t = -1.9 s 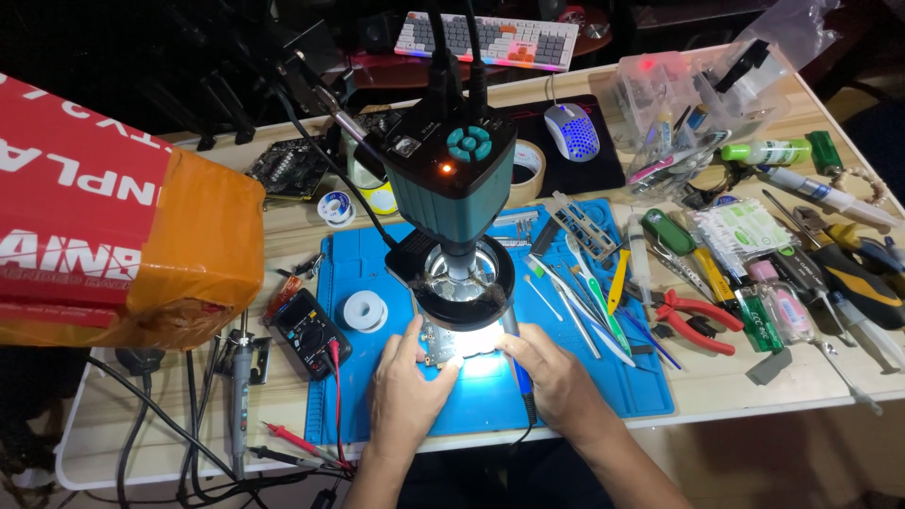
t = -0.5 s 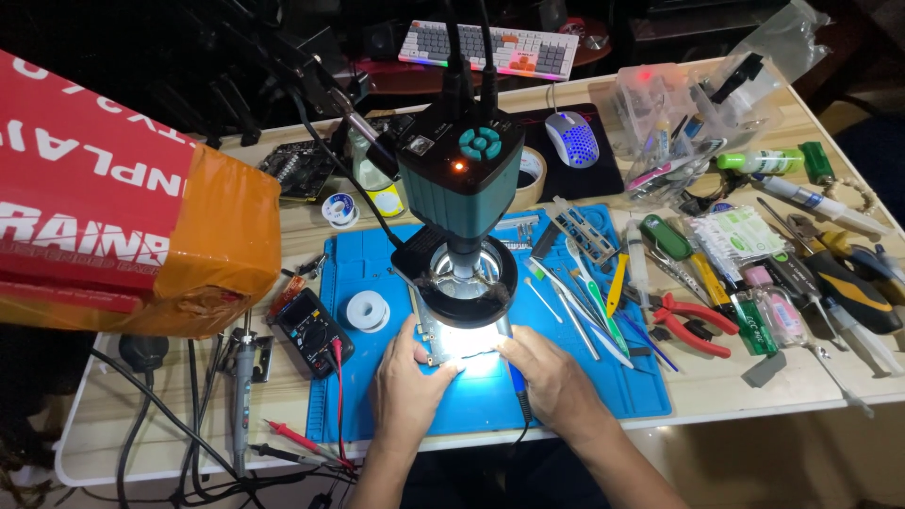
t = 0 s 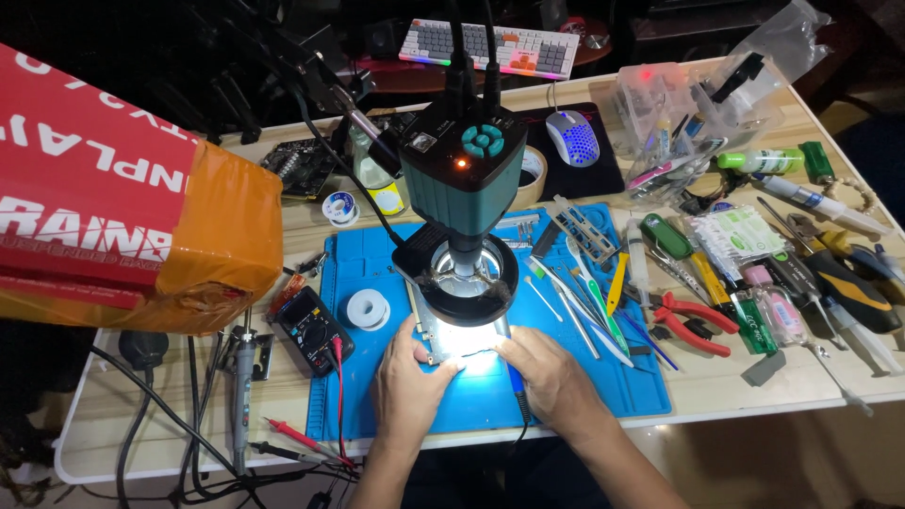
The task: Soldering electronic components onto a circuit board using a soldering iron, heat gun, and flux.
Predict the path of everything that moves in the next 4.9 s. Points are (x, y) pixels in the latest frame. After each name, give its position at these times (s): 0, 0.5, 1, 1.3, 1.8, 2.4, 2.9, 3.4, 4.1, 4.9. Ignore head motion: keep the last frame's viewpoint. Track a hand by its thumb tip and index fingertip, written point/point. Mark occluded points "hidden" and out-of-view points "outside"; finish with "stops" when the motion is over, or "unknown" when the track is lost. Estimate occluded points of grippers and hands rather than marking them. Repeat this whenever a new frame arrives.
blue-handled soldering iron: (516, 379) (514, 378) (513, 378) (513, 379) (515, 379) (519, 375) (495, 387) (479, 387) (419, 365) (426, 365)
flux syringe: (636, 260) (636, 260) (636, 260) (636, 260) (636, 260) (636, 260) (636, 260) (636, 260) (610, 286) (505, 362)
left hand: (458, 364)/(412, 316) (458, 366)/(412, 317) (459, 366)/(411, 318) (459, 366)/(412, 318) (462, 366)/(408, 315) (462, 367)/(405, 314) (494, 440)/(485, 417) (480, 444)/(469, 418) (422, 412)/(411, 397) (428, 413)/(416, 397)
right hand: (509, 355)/(496, 347) (517, 348)/(496, 347) (513, 349)/(496, 348) (515, 349)/(496, 348) (513, 348)/(497, 348) (520, 350)/(500, 343) (492, 426)/(475, 396) (606, 342)/(604, 316) (612, 329)/(616, 300) (542, 388)/(524, 355)

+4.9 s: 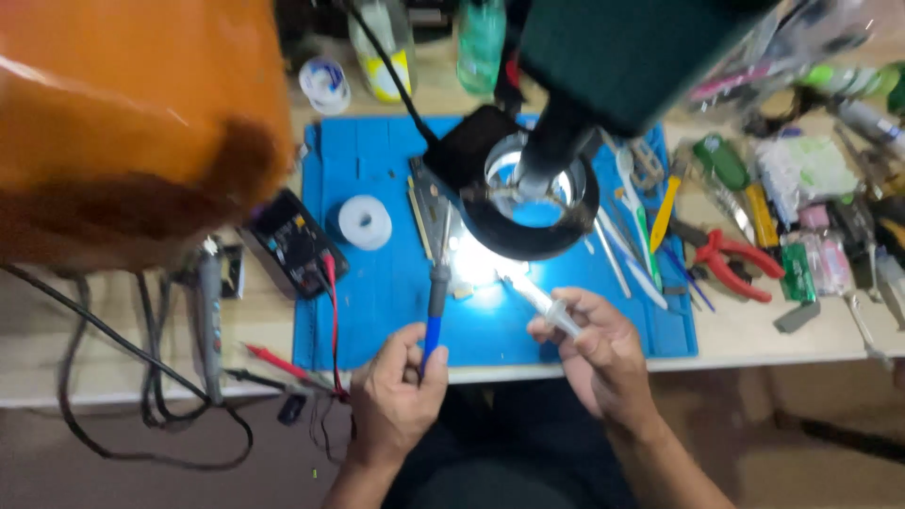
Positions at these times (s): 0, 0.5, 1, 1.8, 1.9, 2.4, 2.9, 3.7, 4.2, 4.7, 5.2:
blue-handled soldering iron: (437, 297) (438, 298) (435, 303) (438, 303) (437, 303) (437, 306) (503, 354) (587, 336) (593, 323) (575, 361) (573, 354)
flux syringe: (543, 304) (538, 307) (533, 312) (538, 313) (538, 313) (605, 270) (733, 202) (694, 190) stops
white solder wire spool: (363, 222) (363, 222) (363, 222) (363, 222) (363, 222) (363, 222) (363, 222) (363, 216) (374, 231) (495, 378) (486, 377)
left hand: (439, 351)/(425, 332) (440, 350)/(431, 334) (439, 355)/(430, 340) (441, 355)/(429, 336) (440, 356)/(430, 337) (439, 359)/(428, 339) (499, 413)/(493, 389) (410, 261)/(385, 223) (383, 258)/(371, 220) (526, 384)/(520, 384) (519, 378)/(513, 385)
right hand: (583, 336)/(555, 294) (570, 334)/(545, 294) (563, 341)/(541, 300) (568, 343)/(544, 301) (568, 344)/(543, 302) (608, 327)/(610, 287) (709, 243)/(728, 222) (564, 359)/(571, 331) (583, 348)/(585, 317) (548, 402)/(550, 376) (546, 382)/(548, 371)

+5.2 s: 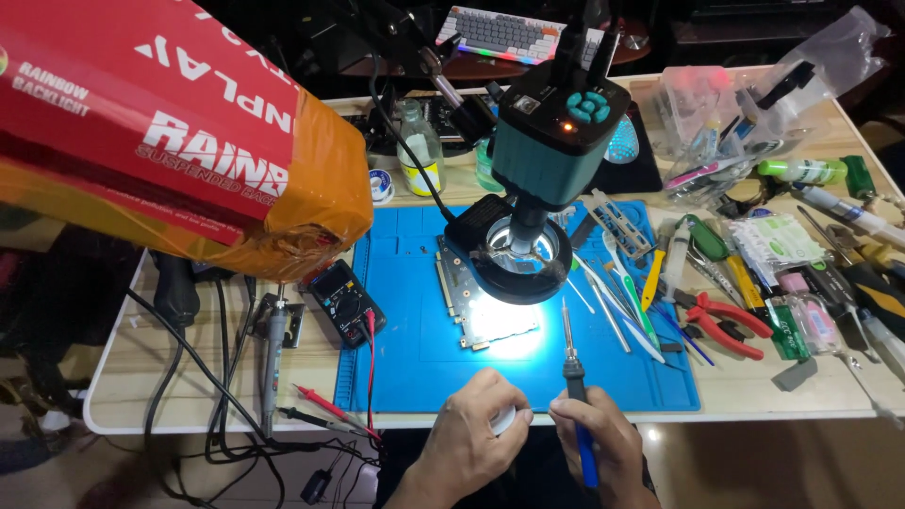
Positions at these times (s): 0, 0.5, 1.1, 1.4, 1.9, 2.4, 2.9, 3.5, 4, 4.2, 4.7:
blue-handled soldering iron: (577, 390) (570, 371) (588, 349) (592, 361) (576, 360) stops
white solder wire spool: (503, 420) (487, 403) (460, 359) (458, 348) (465, 343) stops
left hand: (529, 410)/(524, 417) (513, 391)/(513, 399) (477, 332)/(480, 331) (473, 323)/(476, 321) (477, 320)/(481, 320) (476, 323)/(481, 323) stops
right hand: (555, 418)/(554, 404) (549, 396)/(549, 387) (586, 364)/(588, 328) (583, 354)/(578, 340) (566, 352)/(561, 344) (570, 355)/(564, 342) stops

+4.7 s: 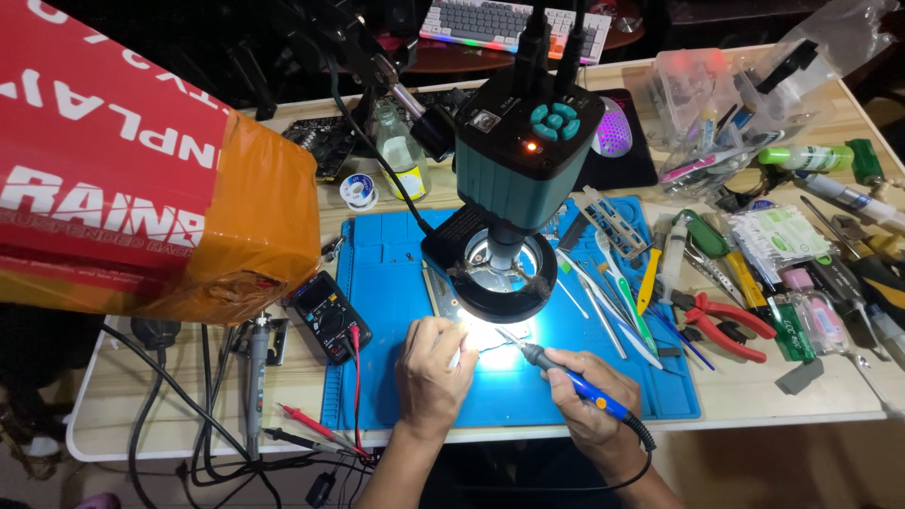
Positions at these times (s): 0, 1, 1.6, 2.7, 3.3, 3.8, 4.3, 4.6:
blue-handled soldering iron: (566, 373) (565, 376) (564, 377) (584, 431) (575, 452) (533, 463) (462, 433) (443, 404)
white solder wire spool: (454, 358) (455, 358) (456, 358) (372, 322) (365, 300) (361, 286) stops
left hand: (454, 338)/(465, 338) (455, 338)/(467, 335) (454, 337)/(466, 335) (388, 321)/(372, 295) (417, 316)/(394, 296) (459, 440)/(476, 434) (475, 456)/(481, 447) (453, 424)/(455, 423)
right hand: (554, 371)/(547, 353) (552, 374)/(547, 355) (552, 374)/(548, 358) (582, 433)/(581, 409) (564, 465)/(567, 438) (529, 487)/(536, 465) (615, 371)/(619, 342) (653, 301)/(669, 256)

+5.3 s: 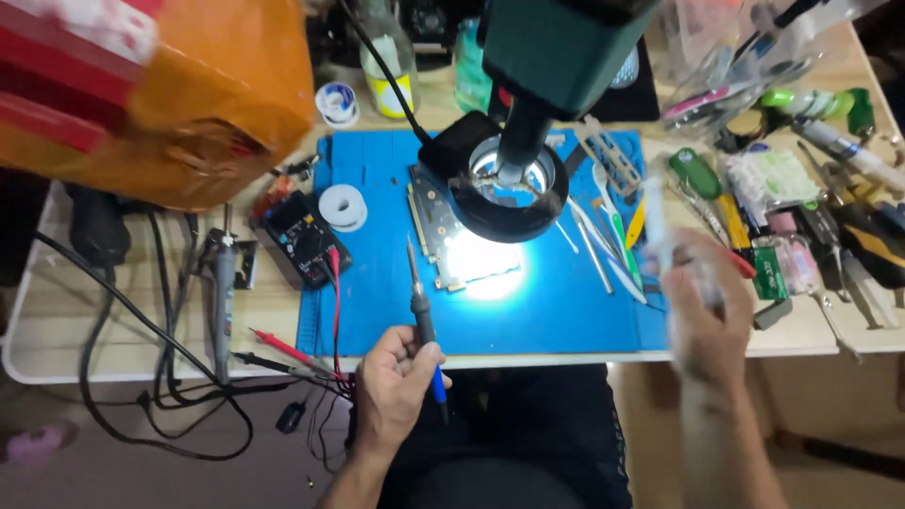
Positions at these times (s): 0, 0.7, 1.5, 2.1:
flux syringe: (659, 233) (540, 293) stops
right hand: (667, 268)/(673, 230) (580, 311)/(554, 286) (573, 311)/(544, 287) (574, 313)/(544, 286)

